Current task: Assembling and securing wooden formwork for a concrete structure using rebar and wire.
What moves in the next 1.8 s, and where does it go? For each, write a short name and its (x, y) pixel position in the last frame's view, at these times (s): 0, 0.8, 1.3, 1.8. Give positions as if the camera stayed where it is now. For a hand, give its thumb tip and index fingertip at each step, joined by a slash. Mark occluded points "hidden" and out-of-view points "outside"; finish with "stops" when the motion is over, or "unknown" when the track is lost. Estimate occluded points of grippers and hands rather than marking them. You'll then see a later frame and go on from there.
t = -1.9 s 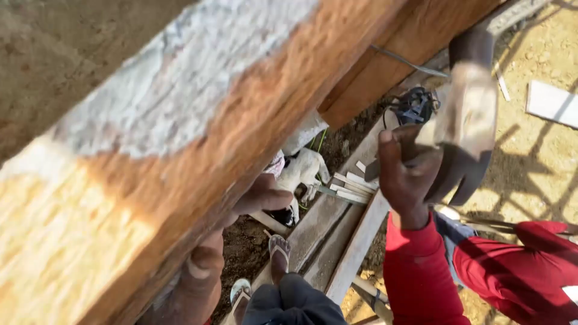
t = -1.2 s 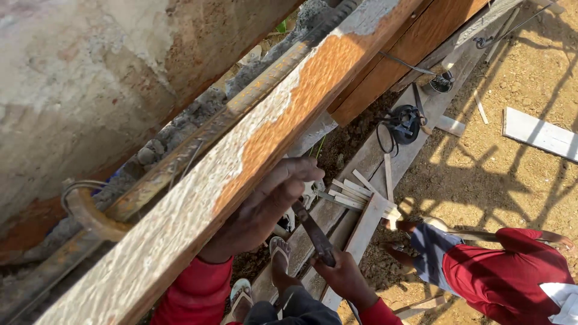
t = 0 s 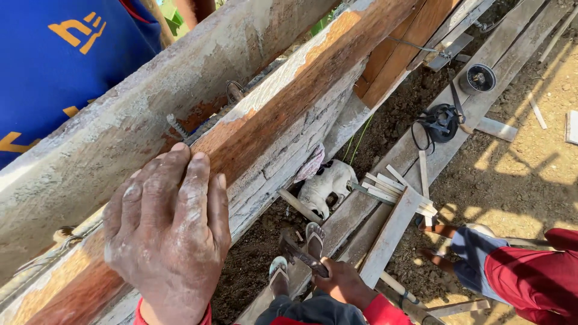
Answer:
steel claw hammer: (301, 254) (308, 266) (317, 250) (315, 248)
left hand: (220, 176)/(203, 157) (259, 190)/(246, 167) (241, 184)/(225, 171) (251, 167)/(238, 156)
right hand: (315, 279)/(322, 272) (318, 290)/(326, 272) (330, 279)/(329, 265) (329, 278)/(332, 275)

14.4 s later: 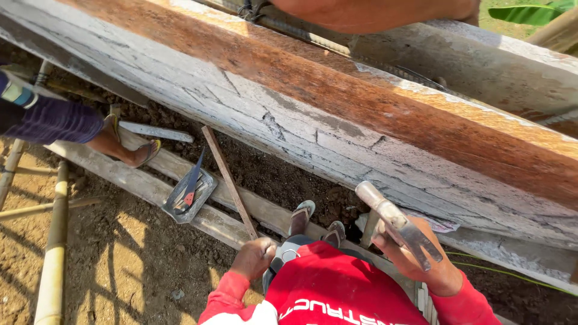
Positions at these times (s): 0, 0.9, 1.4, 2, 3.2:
steel claw hammer: (397, 224) (266, 220) (263, 228) (293, 215) (301, 218)
left hand: (277, 252)/(279, 250) (291, 228)/(287, 217) (284, 231)/(281, 220) (314, 225)/(313, 214) (321, 228)/(319, 219)
right hand: (368, 239)/(377, 237) (459, 198)/(457, 188) (550, 103)/outside (522, 93)/(561, 91) (521, 96)/(558, 86)

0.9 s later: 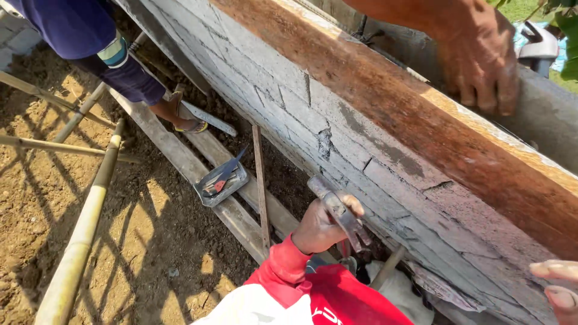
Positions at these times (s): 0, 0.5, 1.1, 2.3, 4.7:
steel claw hammer: (338, 211) (323, 218) (355, 220) (359, 226) (411, 247)
left hand: (359, 230)/(358, 218) (341, 230)/(342, 219) (371, 238)/(373, 227) (375, 244)/(376, 235) (401, 271)/(398, 270)
right hand: (543, 286)/(544, 274) outside outside outside outside

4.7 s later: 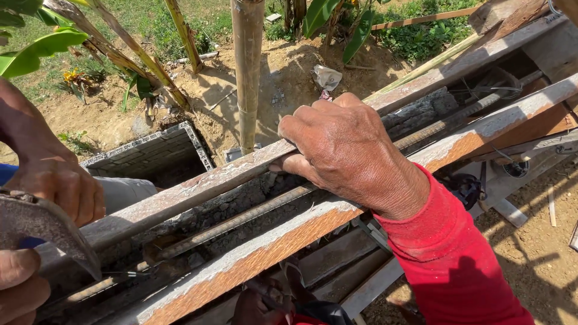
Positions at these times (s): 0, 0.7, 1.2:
steel claw hammer: (269, 294) (262, 320) outside
left hand: (285, 323)/(283, 324) (80, 211)/(92, 228) (48, 207)/(54, 222)

